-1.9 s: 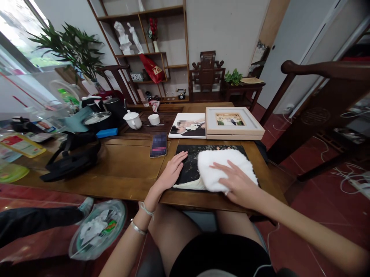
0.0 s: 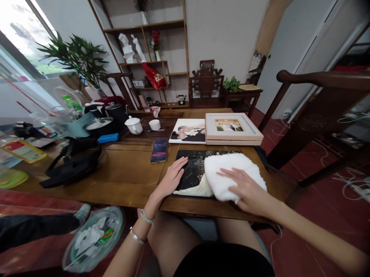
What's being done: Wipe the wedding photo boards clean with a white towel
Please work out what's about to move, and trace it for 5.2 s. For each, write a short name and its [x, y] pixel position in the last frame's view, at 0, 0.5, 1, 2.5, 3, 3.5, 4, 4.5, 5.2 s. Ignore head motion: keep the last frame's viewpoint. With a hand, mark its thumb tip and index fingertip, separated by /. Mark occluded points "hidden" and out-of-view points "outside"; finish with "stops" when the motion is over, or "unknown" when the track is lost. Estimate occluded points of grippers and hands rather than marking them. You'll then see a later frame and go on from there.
white folded towel: [234, 175] [232, 155] [227, 181] [212, 178] [236, 156] [228, 158] [211, 165] [244, 163] [239, 175]
right hand: [240, 198]/[229, 197] [233, 167]/[224, 164] [235, 203]/[223, 202] [219, 199]/[207, 197] [231, 169]/[222, 163] [227, 172]/[217, 166] [206, 180]/[196, 173] [238, 177]/[228, 170] [230, 195]/[219, 189]

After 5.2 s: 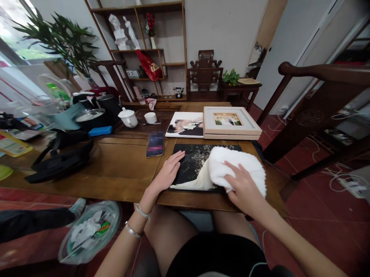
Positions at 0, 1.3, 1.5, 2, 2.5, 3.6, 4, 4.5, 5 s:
white folded towel: [237, 170] [226, 157] [207, 173] [209, 159] [213, 163] [239, 151] [216, 175] [208, 156] [210, 156]
right hand: [228, 190]/[216, 184] [223, 173]/[213, 167] [205, 198]/[195, 193] [202, 176]/[195, 169] [204, 177]/[198, 171] [237, 154]/[226, 152] [217, 194]/[207, 192] [205, 172]/[193, 166] [207, 172]/[196, 166]

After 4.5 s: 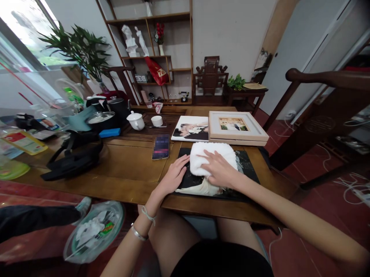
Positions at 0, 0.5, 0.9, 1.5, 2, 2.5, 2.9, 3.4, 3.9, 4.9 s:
white folded towel: [213, 160] [216, 161] [214, 174] [220, 155] [222, 163] [220, 180] [235, 154] [219, 179] [244, 172] [235, 182]
right hand: [210, 177]/[198, 170] [212, 176]/[201, 170] [212, 197]/[202, 192] [213, 169]/[207, 166] [221, 179]/[212, 175] [225, 201]/[213, 200] [231, 163]/[224, 162] [226, 201]/[214, 199] [244, 193]/[236, 193] [240, 203]/[231, 203]

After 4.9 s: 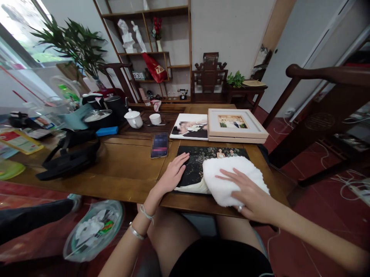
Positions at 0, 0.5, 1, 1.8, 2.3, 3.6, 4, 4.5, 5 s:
white folded towel: [234, 180] [228, 167] [229, 151] [212, 167] [213, 163] [212, 171] [215, 159] [220, 152] [214, 170]
right hand: [240, 202]/[230, 202] [225, 185]/[216, 181] [216, 163]/[214, 159] [194, 183]/[193, 177] [201, 174]/[197, 169] [204, 188]/[199, 184] [204, 178]/[198, 172] [209, 162]/[204, 158] [209, 189]/[202, 185]

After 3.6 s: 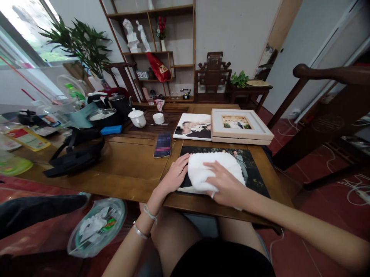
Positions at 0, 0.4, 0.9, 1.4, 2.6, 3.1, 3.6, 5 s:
white folded towel: [216, 172] [218, 160] [224, 152] [218, 171] [227, 164] [228, 160] [224, 164] [221, 182]
right hand: [208, 189]/[202, 185] [207, 178]/[202, 172] [212, 163]/[207, 159] [213, 190]/[205, 185] [221, 180]/[214, 177] [218, 172]/[213, 168] [218, 178]/[212, 175] [214, 205]/[206, 199]

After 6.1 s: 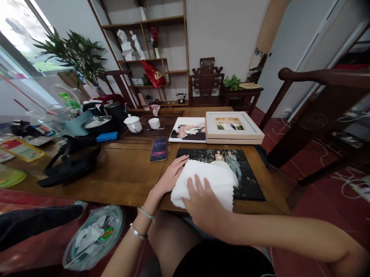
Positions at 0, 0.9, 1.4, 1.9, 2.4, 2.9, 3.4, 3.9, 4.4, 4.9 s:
white folded towel: [205, 185] [220, 154] [222, 179] [233, 169] [245, 165] [240, 169] [208, 177] [233, 166] [244, 158] [214, 163]
right hand: [188, 203]/[184, 195] [214, 155]/[207, 151] [227, 199]/[215, 196] [232, 187]/[220, 183] [244, 183]/[233, 179] [241, 187]/[229, 182] [202, 198]/[193, 192] [227, 184]/[216, 177] [238, 171]/[228, 166] [213, 177]/[202, 171]

